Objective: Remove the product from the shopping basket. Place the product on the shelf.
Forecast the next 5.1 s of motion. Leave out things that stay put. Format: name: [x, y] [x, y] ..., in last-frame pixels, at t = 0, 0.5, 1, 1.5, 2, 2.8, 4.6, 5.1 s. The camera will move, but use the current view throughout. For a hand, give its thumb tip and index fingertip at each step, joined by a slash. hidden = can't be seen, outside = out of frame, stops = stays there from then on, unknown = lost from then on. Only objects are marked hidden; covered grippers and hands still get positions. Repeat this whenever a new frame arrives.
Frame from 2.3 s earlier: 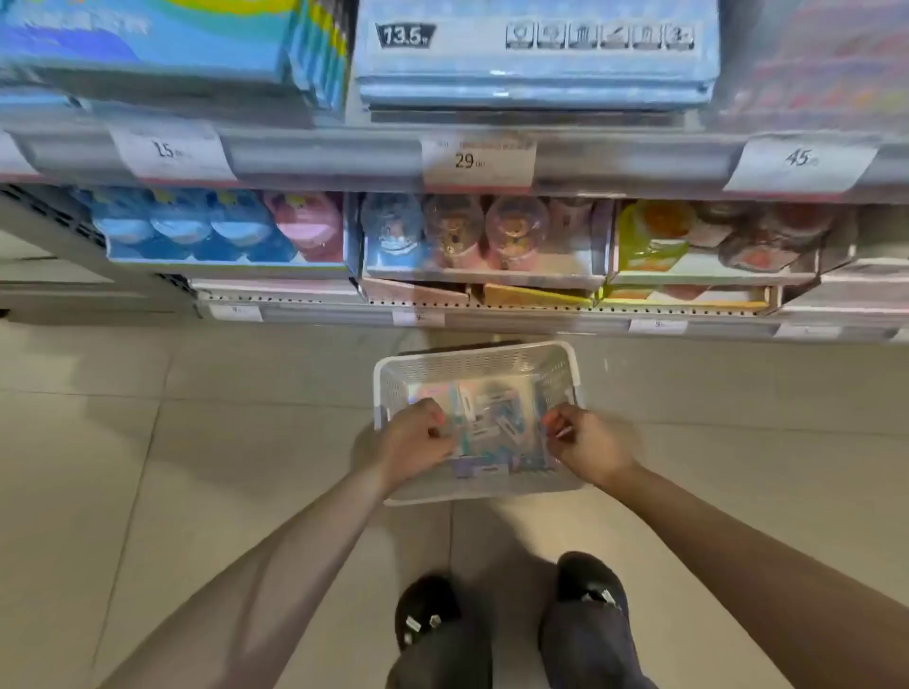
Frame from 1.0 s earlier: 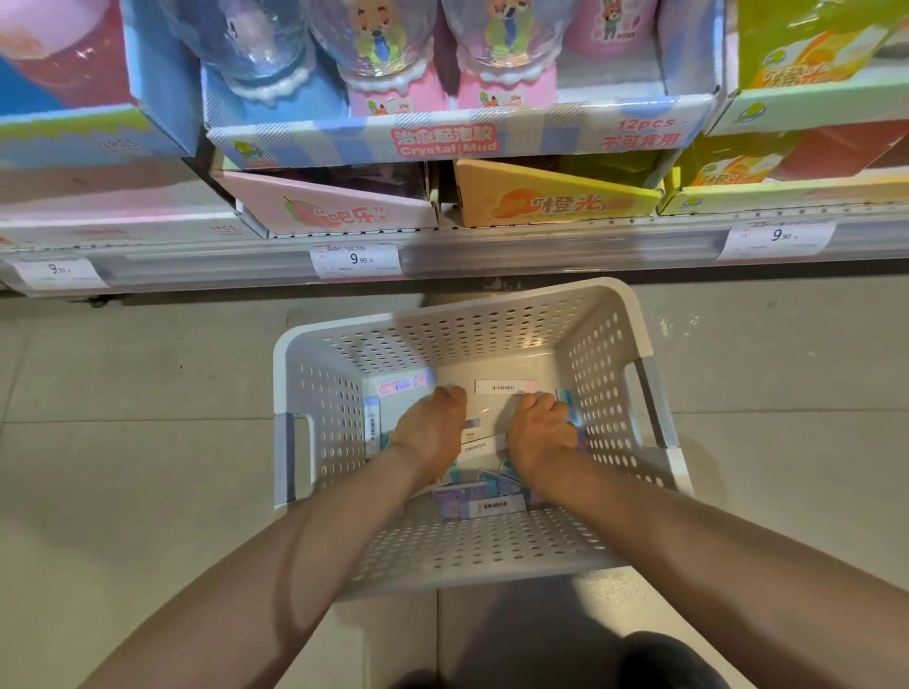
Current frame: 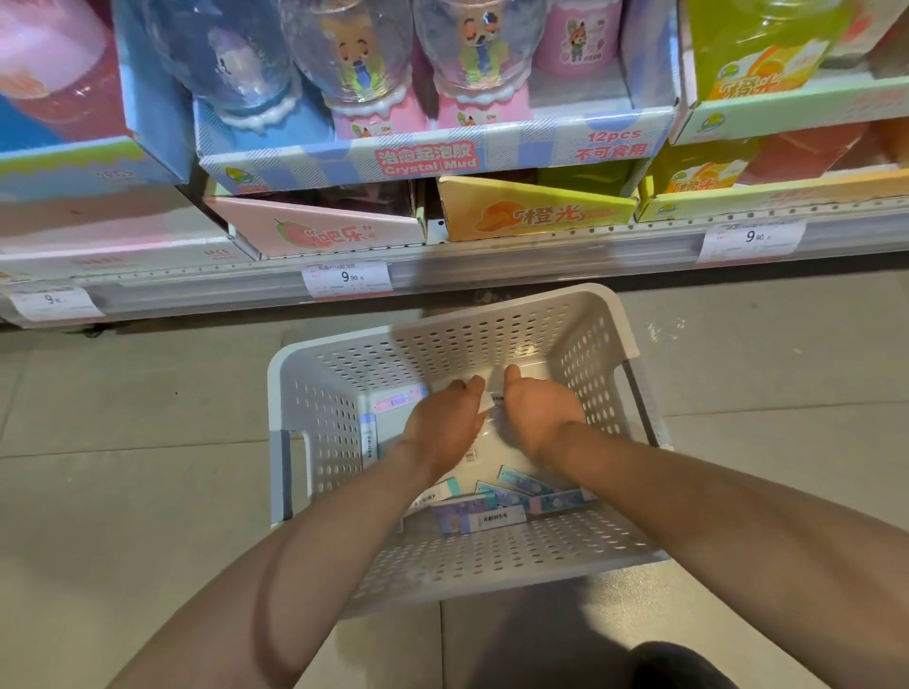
left hand: [476, 407]/[476, 384] [471, 411]/[472, 394] [412, 369]/[404, 398] unknown
right hand: [524, 399]/[515, 377] [524, 390]/[522, 358] [492, 337]/[503, 353] unknown

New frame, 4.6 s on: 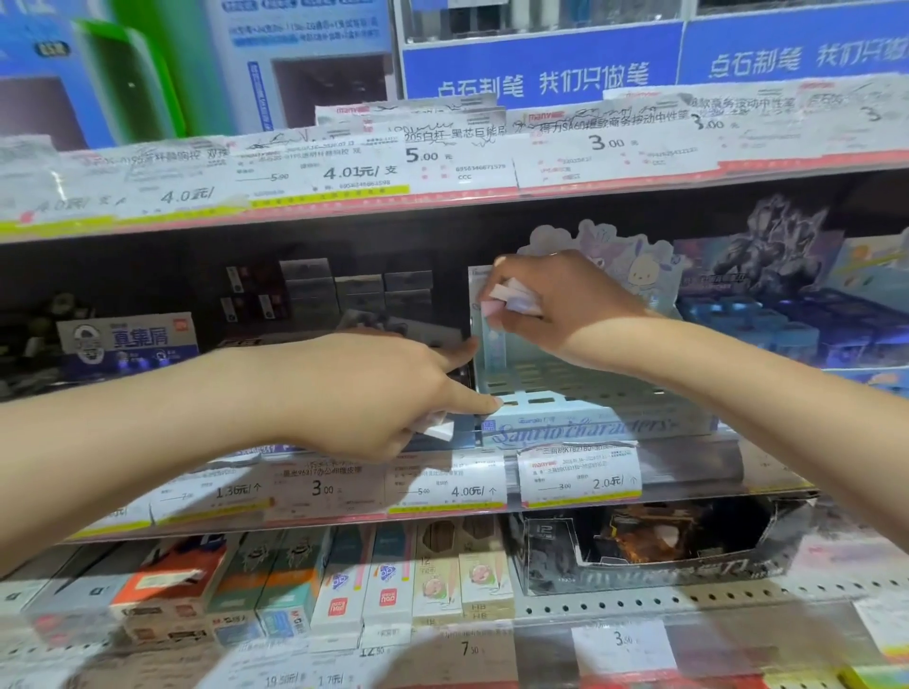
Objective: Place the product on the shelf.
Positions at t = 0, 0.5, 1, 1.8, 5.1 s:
pink eraser with lavender tip: [521, 298] [518, 318] [531, 316] [553, 365] [544, 302]
blue eraser with pink tip: [508, 296] [507, 319] [532, 341] [590, 391] hidden
purple eraser with blue tip: hidden hidden [439, 422] [444, 302] [437, 401]
right hand: [485, 309]/[486, 300] [506, 323]/[464, 307] [522, 335]/[503, 322] [496, 388]/[540, 410] [519, 329]/[487, 323]

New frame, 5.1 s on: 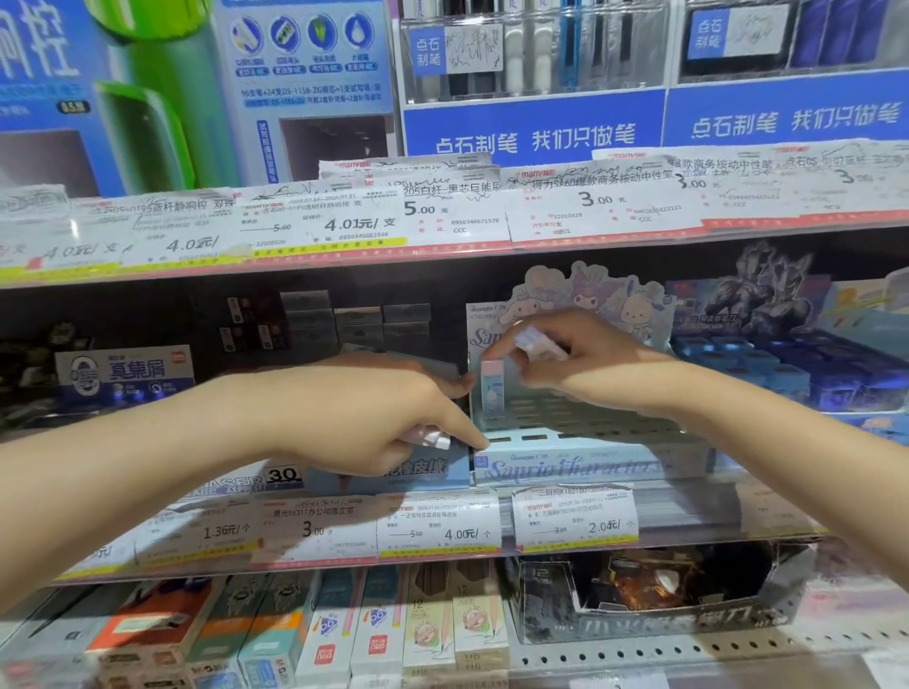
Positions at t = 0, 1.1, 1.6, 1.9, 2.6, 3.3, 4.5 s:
pink eraser with lavender tip: [538, 342] [525, 418] [523, 366] [491, 373] [496, 386] [494, 396] [494, 396]
blue eraser with pink tip: hidden hidden [557, 337] [528, 345] [542, 365] [569, 372] [528, 341]
purple eraser with blue tip: [432, 439] [459, 332] [442, 423] [442, 441] [434, 442] [446, 405] [444, 358]
left hand: [389, 487]/[471, 445] [512, 371]/[481, 380] [439, 406]/[517, 402] [462, 439]/[556, 458] [421, 431]/[518, 430] [444, 407]/[482, 415] [465, 378]/[456, 378]
right hand: [514, 367]/[483, 361] [497, 374]/[525, 407] [511, 339]/[496, 308] [487, 355]/[484, 333] [504, 368]/[487, 358] [544, 338]/[484, 364] [517, 335]/[532, 284]

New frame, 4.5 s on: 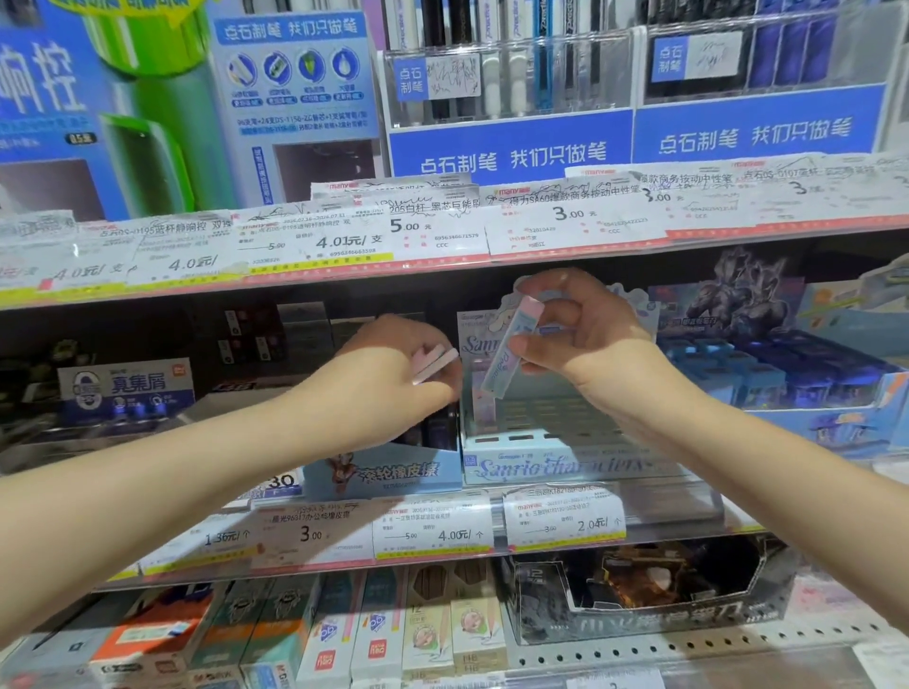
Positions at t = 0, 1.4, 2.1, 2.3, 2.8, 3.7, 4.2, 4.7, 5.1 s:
blue eraser with pink tip: [511, 347] [485, 411] [485, 411] [485, 411] [485, 411] hidden hidden hidden hidden
purple eraser with blue tip: [435, 365] [426, 397] [470, 384] [482, 380] [505, 387] [485, 405] stops
blue eraser with pink tip: hidden [429, 406] [349, 468] [394, 362] [408, 378] [412, 449] stops
blue eraser with pink tip: hidden [412, 396] [339, 473] [339, 452] [395, 374] hidden hidden hidden hidden
left hand: [455, 384]/[447, 384] [440, 413]/[445, 421] [492, 373]/[450, 433] [454, 403]/[432, 416] [451, 390]/[476, 387] [449, 426]/[479, 416] unknown
right hand: [504, 342]/[516, 293] [516, 366]/[476, 330] [506, 372]/[493, 359] [518, 379]/[509, 369] [489, 386]/[458, 350] [471, 405]/[477, 375] [490, 376]/[470, 393] [499, 364]/[471, 383] [497, 367]/[470, 383]

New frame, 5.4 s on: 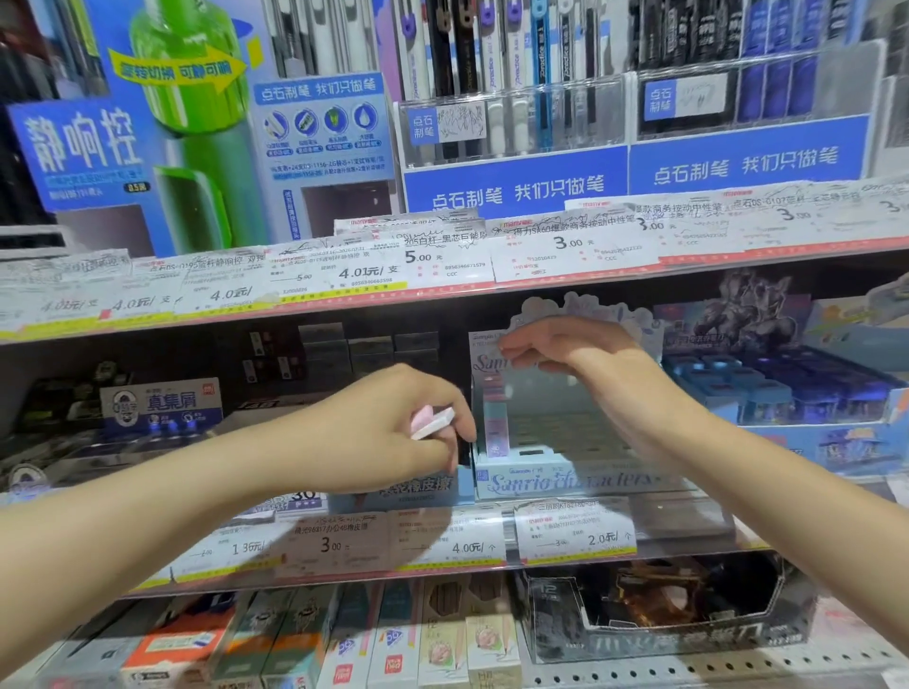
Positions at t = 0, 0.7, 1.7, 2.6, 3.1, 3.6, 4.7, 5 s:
blue eraser with pink tip: [433, 423] [524, 398] [560, 387] [524, 394] [532, 391] [519, 398] stops
blue eraser with pink tip: [422, 419] [385, 477] hidden [438, 412] [438, 408] [439, 400] [477, 416] [496, 395]
left hand: [448, 444]/[480, 444] [513, 415]/[490, 447] [442, 404]/[533, 381] [442, 409]/[520, 393] [448, 411]/[519, 399] [446, 401]/[514, 376] [476, 421]/[498, 458] [515, 439]/[499, 429]
right hand: [529, 341]/[497, 346] [556, 381]/[547, 376] [547, 378]/[525, 350] [530, 378]/[513, 372] [559, 360]/[534, 369] [568, 376]/[511, 354] [513, 399]/[521, 385] [506, 390]/[503, 342]

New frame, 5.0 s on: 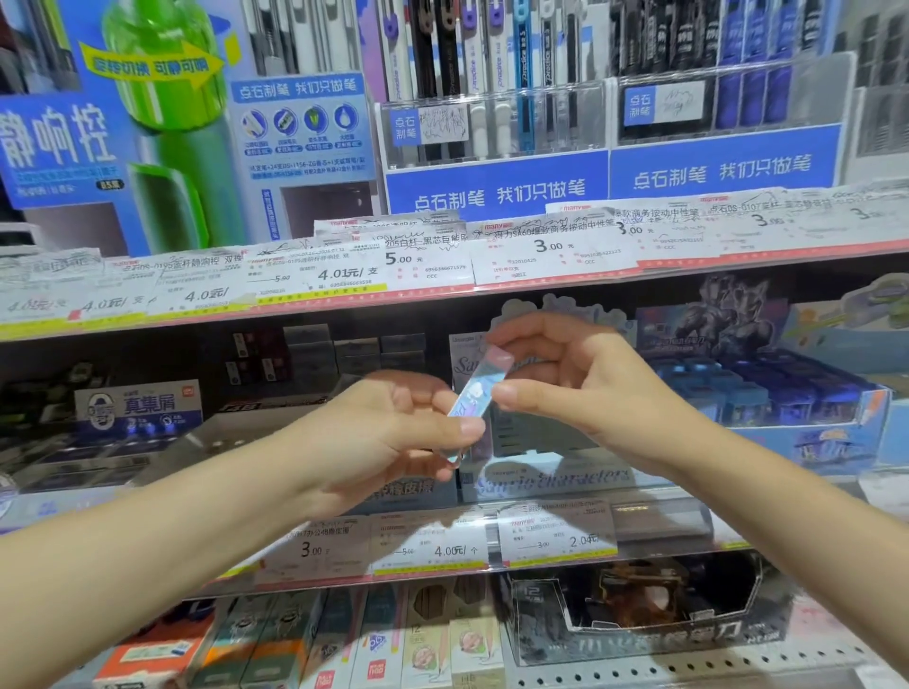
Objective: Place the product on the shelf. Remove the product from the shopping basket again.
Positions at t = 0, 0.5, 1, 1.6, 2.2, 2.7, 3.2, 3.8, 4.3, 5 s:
blue eraser with pink tip: [476, 398] [523, 367] [506, 391] [504, 407] [508, 408] [508, 408] hidden hidden hidden hidden
left hand: [495, 442]/[479, 432] [474, 465]/[482, 399] [477, 482]/[494, 409] [473, 483]/[474, 424] [504, 421]/[487, 405] outside outside outside outside outside
right hand: [487, 393]/[484, 345] [520, 355]/[527, 327] [504, 384]/[501, 364] [541, 384]/[494, 389] [578, 404]/[561, 380] [578, 678]/outside outside outside outside outside

